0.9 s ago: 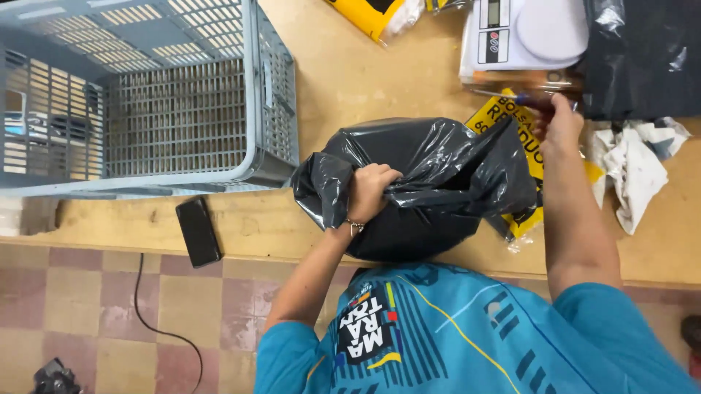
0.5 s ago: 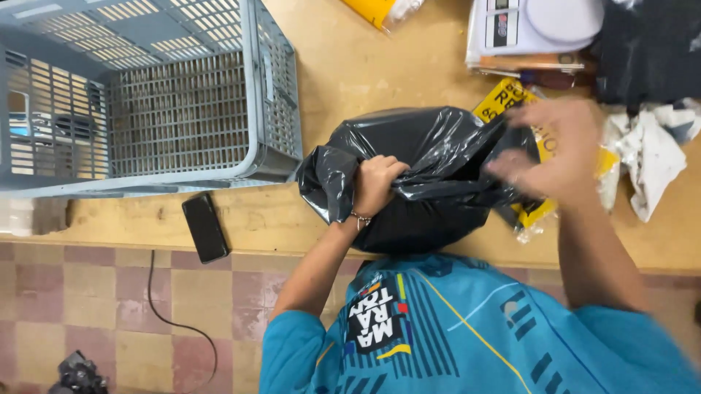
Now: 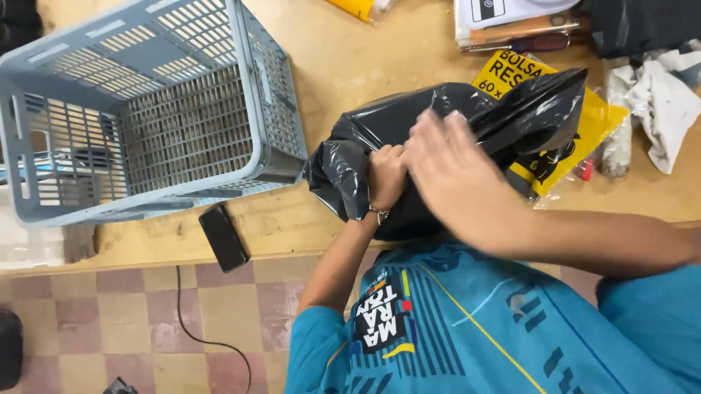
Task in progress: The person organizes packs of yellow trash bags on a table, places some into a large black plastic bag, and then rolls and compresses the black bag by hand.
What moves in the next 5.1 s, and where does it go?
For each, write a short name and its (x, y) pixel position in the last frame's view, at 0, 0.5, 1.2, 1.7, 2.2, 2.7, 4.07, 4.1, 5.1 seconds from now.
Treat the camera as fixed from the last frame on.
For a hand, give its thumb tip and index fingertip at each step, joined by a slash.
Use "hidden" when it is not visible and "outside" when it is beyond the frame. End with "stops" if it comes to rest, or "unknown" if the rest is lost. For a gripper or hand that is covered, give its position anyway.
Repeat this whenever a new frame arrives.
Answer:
filled black plastic bag: (422, 159) (417, 158) (409, 158) (414, 164) (415, 159) (416, 162) (425, 180) (425, 181) (410, 193)
left hand: (406, 160)/(407, 161) (382, 168)/(381, 172) (381, 178)/(375, 180) (386, 161)/(368, 174) (384, 178)/(382, 169) (381, 178)/(369, 179) (387, 191)/(358, 201) (386, 194)/(357, 203) (463, 194)/(455, 220)
right hand: (417, 172)/(405, 147) (419, 148)/(427, 151) (426, 155)/(431, 150) (424, 145)/(443, 152) (442, 165)/(437, 142) (439, 144)/(452, 148) (459, 174)/(487, 208) (461, 177)/(496, 230) (362, 206)/(377, 206)

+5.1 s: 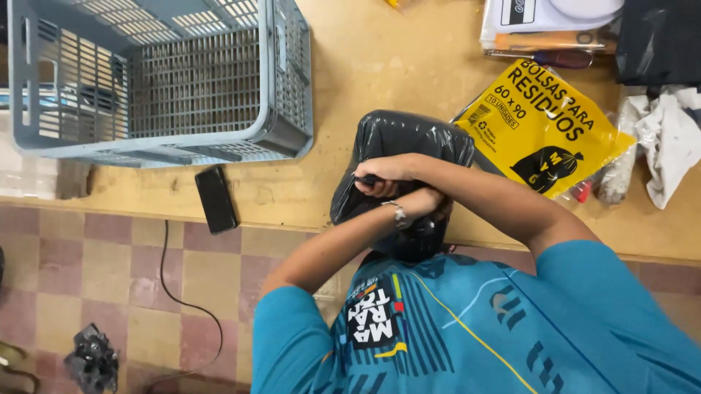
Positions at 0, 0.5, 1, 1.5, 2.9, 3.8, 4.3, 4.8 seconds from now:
filled black plastic bag: (405, 181) (400, 167) (400, 164) (399, 169) (395, 143) (392, 125) (397, 147) (394, 150)
left hand: (456, 190)/(445, 215) (388, 186)/(380, 176) (392, 163)/(406, 146) (382, 166)/(389, 169) (385, 170)/(376, 182) (377, 168)/(372, 169) (392, 165)/(408, 151) (377, 169)/(379, 164)
right hand: (357, 184)/(371, 186) (384, 166)/(397, 173) (394, 164)/(402, 177) (400, 184)/(403, 179) (396, 164)/(413, 150) (405, 123)/(410, 149) (399, 161)/(402, 173) (391, 171)/(387, 173)

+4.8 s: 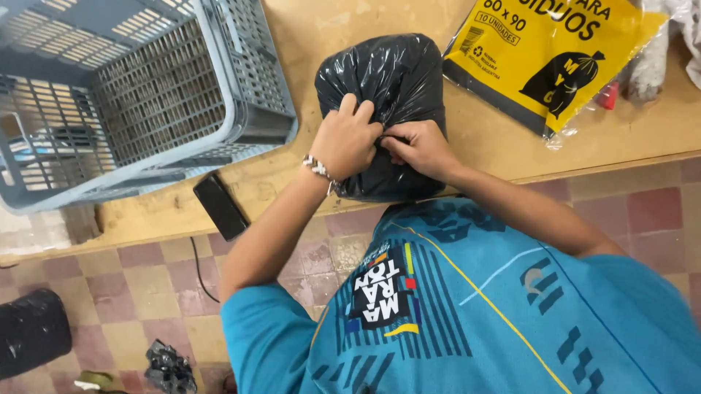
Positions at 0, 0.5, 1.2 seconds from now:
left hand: (370, 141)/(370, 135) (366, 122)/(364, 123) (344, 181)/(351, 161)
right hand: (385, 140)/(382, 142) (380, 135)/(391, 139) (601, 97)/(612, 93)

